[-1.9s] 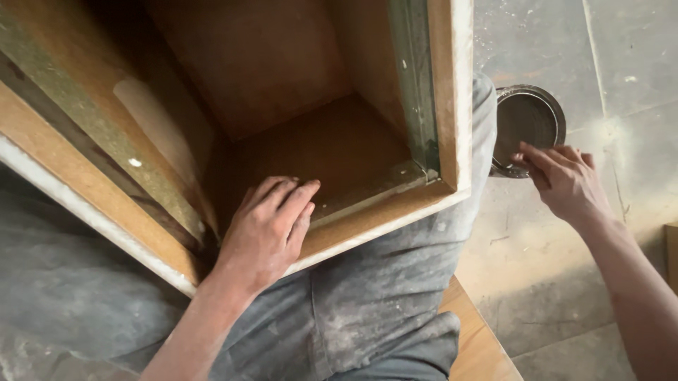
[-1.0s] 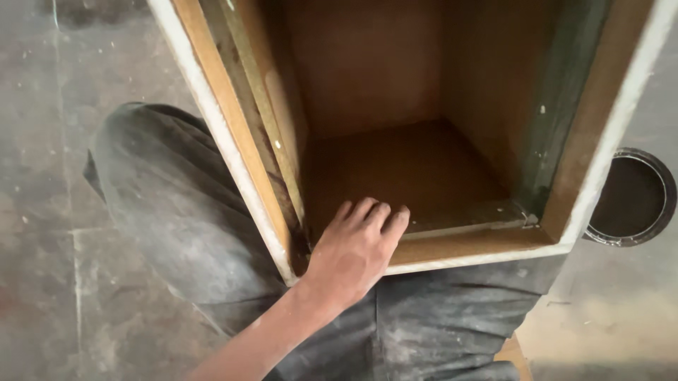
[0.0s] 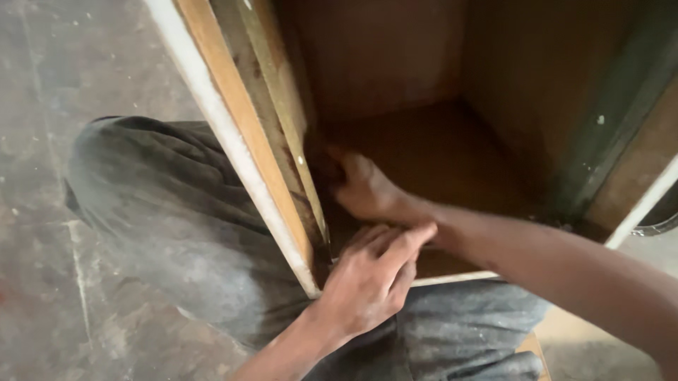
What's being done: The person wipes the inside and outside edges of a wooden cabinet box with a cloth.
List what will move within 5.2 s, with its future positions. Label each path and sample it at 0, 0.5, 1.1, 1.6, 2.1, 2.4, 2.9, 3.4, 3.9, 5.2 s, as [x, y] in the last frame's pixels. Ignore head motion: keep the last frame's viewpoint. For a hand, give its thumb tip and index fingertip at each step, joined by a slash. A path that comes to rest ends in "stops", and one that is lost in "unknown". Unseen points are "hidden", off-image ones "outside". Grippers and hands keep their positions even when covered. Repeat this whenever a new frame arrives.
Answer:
open wooden cabinet box: [413, 111] [404, 114] [405, 103] [421, 120] [414, 128] [426, 143] [415, 132] [422, 129] [430, 122] [431, 98]
brown stained cloth wad: [321, 153] [337, 146] [309, 142] [331, 97] [301, 125] [297, 117] [290, 103] [344, 134] [459, 201] [387, 225]
left hand: [411, 259]/[427, 224] [391, 240]/[390, 216] [385, 240]/[387, 224] [385, 244]/[388, 227] [393, 256]/[397, 240] [404, 273]/[409, 253] [401, 272]/[408, 260] [412, 290]/[422, 260] [395, 297]/[398, 235] [259, 215]/[307, 173]
right hand: [339, 184]/[324, 155] [331, 146]/[324, 129] [336, 175]/[315, 139] [338, 112]/[328, 87] [325, 158]/[298, 122] [320, 101]/[312, 74] [308, 151]/[290, 110] [344, 154]/[339, 116] [482, 223]/[462, 180] [436, 287]/[391, 238]

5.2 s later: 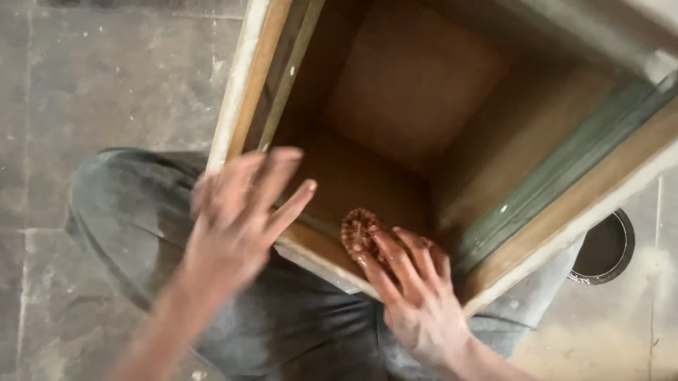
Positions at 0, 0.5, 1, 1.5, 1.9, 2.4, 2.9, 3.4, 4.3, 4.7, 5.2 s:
open wooden cabinet box: [408, 132] [443, 112] [473, 94] [498, 92] [475, 96] [476, 101] [462, 91] [459, 109] [472, 134] [464, 139] [470, 136]
brown stained cloth wad: [362, 233] [360, 213] [555, 99] [533, 107] [542, 131] [544, 153] [478, 177] [451, 199] [438, 212] [422, 205] [398, 243]
left hand: [253, 210]/[301, 178] [322, 196]/[308, 177] [330, 131]/[291, 88] [334, 93]/[314, 36] [334, 117]/[300, 38] [342, 124]/[282, 22] [302, 81]/outside [302, 123]/[274, 18] [370, 289]/[382, 261] [356, 309]/[369, 276] [345, 319]/[358, 279]
right hand: [398, 291]/[364, 243] [388, 255]/[375, 220] [589, 143]/[578, 120] [558, 165]/[553, 108] [582, 170]/[564, 111] [582, 188]/[573, 132] [489, 213]/[494, 178] [463, 238]/[465, 197] [461, 222]/[434, 200] [443, 217]/[413, 215] [424, 272]/[392, 247]

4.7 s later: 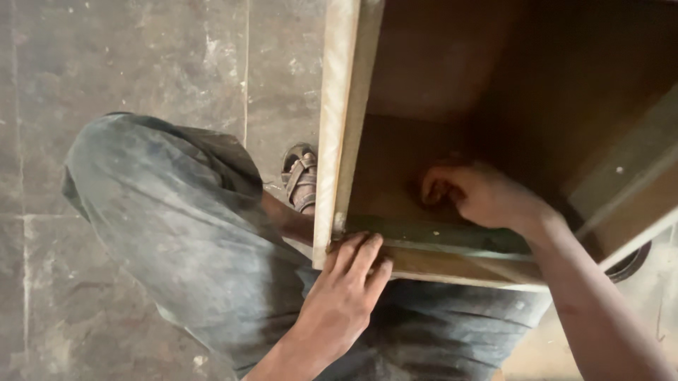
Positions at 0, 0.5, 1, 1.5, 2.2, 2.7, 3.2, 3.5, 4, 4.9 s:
open wooden cabinet box: [487, 116] [494, 113] [486, 122] [495, 123] [501, 133] [505, 139] [503, 140] [497, 137] [499, 148] [515, 159]
brown stained cloth wad: [436, 186] [415, 224] [367, 218] [505, 226] [571, 227] [550, 268] [573, 248] [588, 234] [478, 253] [375, 243]
left hand: [372, 292]/[385, 259] [360, 302]/[374, 262] [355, 295]/[365, 264] [375, 288]/[395, 252] [382, 288]/[407, 252] [398, 273]/[424, 253] [382, 254]/[407, 234] [374, 256]/[383, 225] [368, 260]/[349, 197] [334, 246]/[345, 180]
right hand: [458, 198]/[427, 196] [441, 253]/[409, 229] [395, 248]/[380, 225] [493, 271]/[500, 246] [582, 257]/[584, 253] [567, 299]/[571, 273] [571, 271]/[559, 236] [607, 257]/[594, 233] [486, 256]/[479, 245] [393, 308]/[381, 265]

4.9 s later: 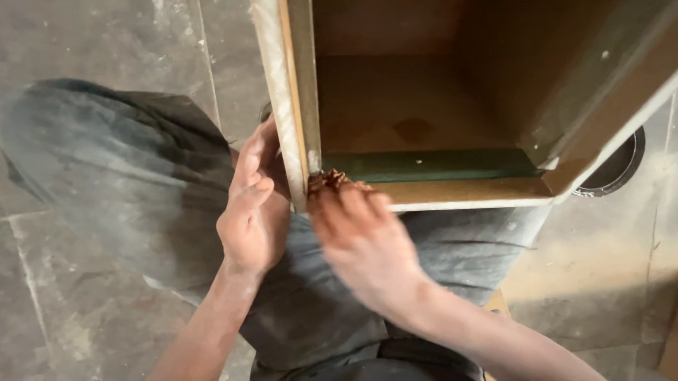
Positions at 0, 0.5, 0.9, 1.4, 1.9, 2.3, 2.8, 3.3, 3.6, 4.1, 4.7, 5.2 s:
open wooden cabinet box: [445, 53] [439, 36] [429, 28] [435, 26] [450, 28] [439, 25] [442, 15] [429, 35] [436, 31] [469, 37] [460, 33] [453, 31]
brown stained cloth wad: [329, 184] outside [553, 148] [588, 141] [565, 156] [579, 158] [589, 173] outside [581, 125] [572, 141] [598, 83] outside
left hand: [261, 182]/[273, 115] [368, 197]/[399, 177] [426, 182]/[467, 144] [467, 174]/[484, 123] [487, 187]/[510, 139] [479, 186]/[508, 140] [477, 188]/[506, 140] [459, 186]/[468, 153] [448, 185]/[456, 153] [443, 181]/[445, 160] [435, 183]/[442, 155] [432, 187]/[434, 160]
right hand: [356, 247]/[339, 206] [656, 181]/[677, 153] [547, 137]/[556, 132] [609, 127]/[607, 130] [574, 161]/[564, 140] [597, 178]/[570, 157] [587, 191]/[575, 164] outside [632, 158]/[592, 112] [571, 196]/[553, 177] [593, 132]/[578, 116] [677, 5]/outside

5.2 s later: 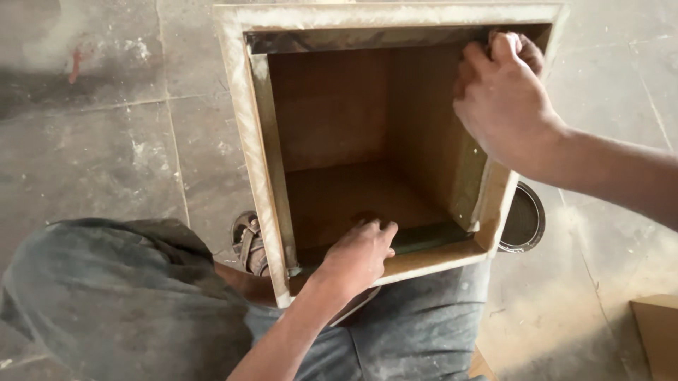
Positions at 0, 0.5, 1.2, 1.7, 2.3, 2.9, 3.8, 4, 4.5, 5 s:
open wooden cabinet box: [381, 143] [372, 147] [379, 142] [381, 147] [377, 150] [372, 150] [367, 151] [379, 148] [382, 153] [373, 146]
brown stained cloth wad: [519, 51] [585, 29] [507, 189] [495, 219] [508, 138] [466, 185] [428, 201] [416, 207] [405, 180] [418, 189]
left hand: [390, 252]/[388, 231] [387, 254]/[389, 231] [390, 252]/[384, 233] [383, 252]/[391, 228] [393, 255]/[385, 235] [385, 257]/[387, 239] [312, 244]/[321, 226] [337, 246]/[345, 228] [335, 246]/[346, 224] [339, 253]/[346, 232]
right hand: [497, 125]/[494, 108] [547, 100]/[543, 88] [516, 222]/[501, 216] [507, 249]/[490, 242] [527, 185]/[496, 162] [508, 217]/[477, 191] [435, 210]/[434, 212] [431, 213]/[426, 214] [414, 190]/[416, 191] [413, 200]/[416, 195]

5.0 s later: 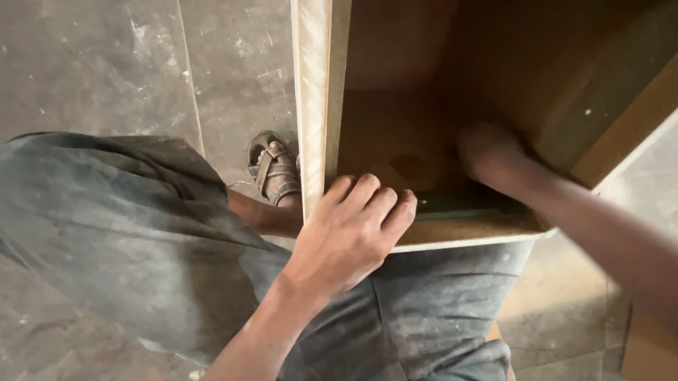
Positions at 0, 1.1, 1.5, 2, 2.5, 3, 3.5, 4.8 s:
open wooden cabinet box: [471, 90] [463, 75] [458, 80] [455, 80] [451, 71] [460, 72] [463, 74] [495, 74]
brown stained cloth wad: [466, 146] [357, 91] [421, 89] [422, 97] [434, 62] [407, 73] [378, 85] [458, 176]
left hand: [393, 222]/[407, 198] [391, 197]/[394, 189] [388, 200]/[390, 192] [387, 206]/[394, 194] [387, 198]/[392, 188] [391, 200]/[397, 191] [389, 201]/[392, 191] [370, 197]/[377, 186]
right hand: [458, 158]/[462, 152] [415, 103]/[417, 100] [416, 100]/[417, 96] [413, 106]/[412, 103] [419, 79]/[417, 74] [332, 109]/[322, 105] [353, 104]/[341, 100] [486, 195]/[447, 189]

